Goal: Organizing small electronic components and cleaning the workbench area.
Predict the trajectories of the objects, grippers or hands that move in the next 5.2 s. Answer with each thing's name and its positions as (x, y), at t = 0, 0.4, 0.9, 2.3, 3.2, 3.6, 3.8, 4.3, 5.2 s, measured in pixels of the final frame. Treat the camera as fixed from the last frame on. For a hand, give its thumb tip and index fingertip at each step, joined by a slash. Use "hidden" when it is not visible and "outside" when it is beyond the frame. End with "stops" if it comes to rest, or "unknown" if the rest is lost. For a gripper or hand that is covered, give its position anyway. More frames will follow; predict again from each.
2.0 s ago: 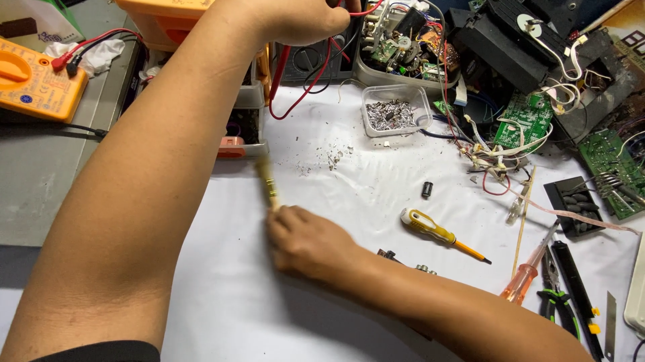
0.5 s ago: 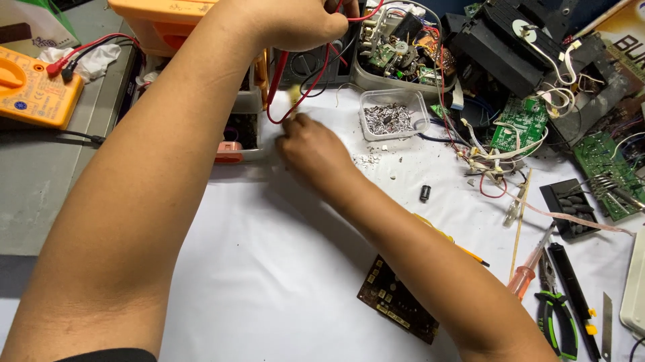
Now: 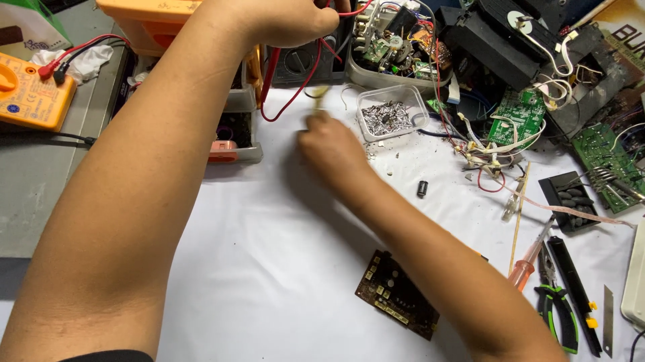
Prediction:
small wooden paintbrush: (319, 105) (334, 146) (350, 161) (400, 188) (397, 197) (373, 193) (367, 189) (342, 143) (353, 142)
clear plastic tub of screws: (391, 114) (391, 114) (391, 114) (415, 114) (416, 103) (413, 79) (382, 86) (335, 97) (350, 106)
red and black multimeter test leads: (295, 70) (299, 76) (309, 117) (327, 173) stops
left hand: (331, 22)/(342, 25) (333, 29)/(347, 26) (329, 68)/(330, 57) (411, 116)/(400, 79) (401, 135)/(441, 37) (399, 116)/(431, 10) (371, 132)/(392, 16) (329, 152)/(332, 29) (345, 148)/(349, 46)
right hand: (311, 148)/(314, 146) (330, 197)/(331, 187) (363, 211)/(356, 203) (434, 225)/(413, 226) (421, 226)/(409, 219) (399, 222)/(384, 216) (398, 226)/(372, 213) (354, 182)/(343, 171) (370, 178)/(360, 162)

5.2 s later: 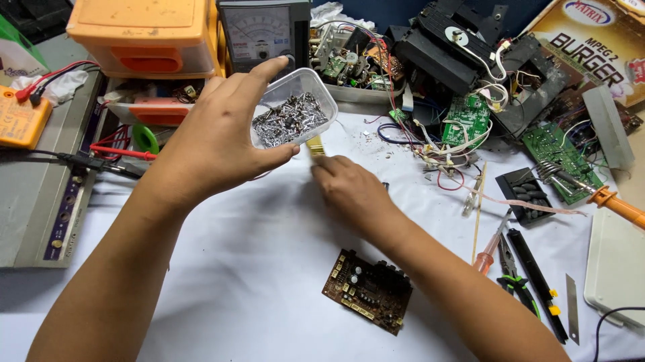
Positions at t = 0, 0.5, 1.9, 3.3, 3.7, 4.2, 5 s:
small wooden paintbrush: (316, 151) (373, 150) (417, 178) (402, 191) (400, 175) stops
clear plastic tub of screws: (291, 113) (311, 109) (347, 131) stops
brown circuit board with green underside: (368, 292) (368, 292) (368, 292) (368, 292) (368, 292) (368, 292) (330, 202)
left hand: (292, 151)/(285, 61) (312, 145)/(304, 62) (339, 161)/(358, 105) unknown
right hand: (332, 183)/(322, 168) (384, 190)/(369, 166) (420, 202)/(411, 190) (366, 212)/(369, 207) (428, 235)/(433, 212) (392, 228)/(399, 205) (405, 213)/(411, 198)

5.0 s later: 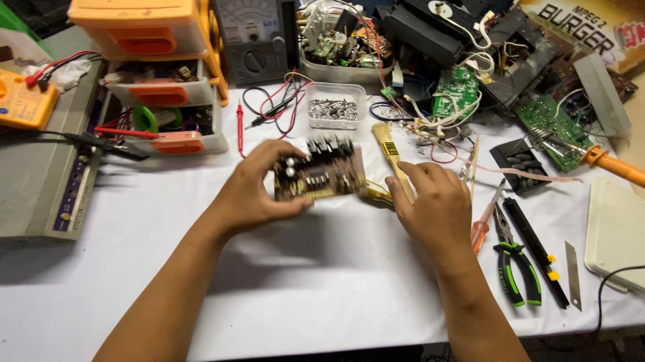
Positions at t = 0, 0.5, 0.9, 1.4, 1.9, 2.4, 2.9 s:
left hand: (310, 210)/(305, 157) (310, 197)/(299, 147) (314, 195)/(288, 125) (313, 193)/(282, 122) (305, 195)/(286, 121) (310, 193)/(309, 140) (306, 193)/(306, 133)
right hand: (393, 180)/(399, 167) (365, 154)/(356, 136) (371, 163)/(364, 147) (371, 165)/(365, 151) (370, 163)/(365, 148) (370, 165)/(365, 149) (363, 166)/(358, 149)

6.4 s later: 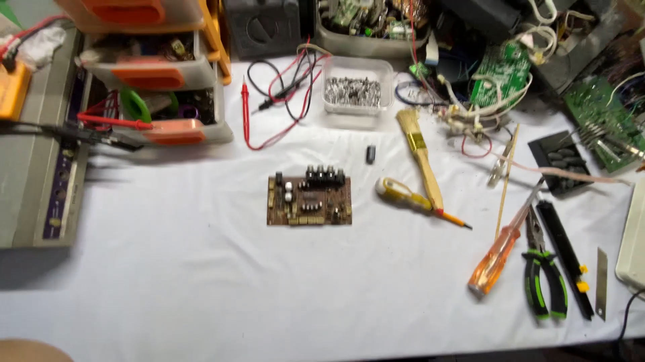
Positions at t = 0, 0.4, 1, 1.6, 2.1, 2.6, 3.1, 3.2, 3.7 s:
brown circuit board with green underside: (309, 198) (309, 198) (312, 195) (335, 160) (331, 133) (344, 149) (341, 158) (339, 160) (333, 166)

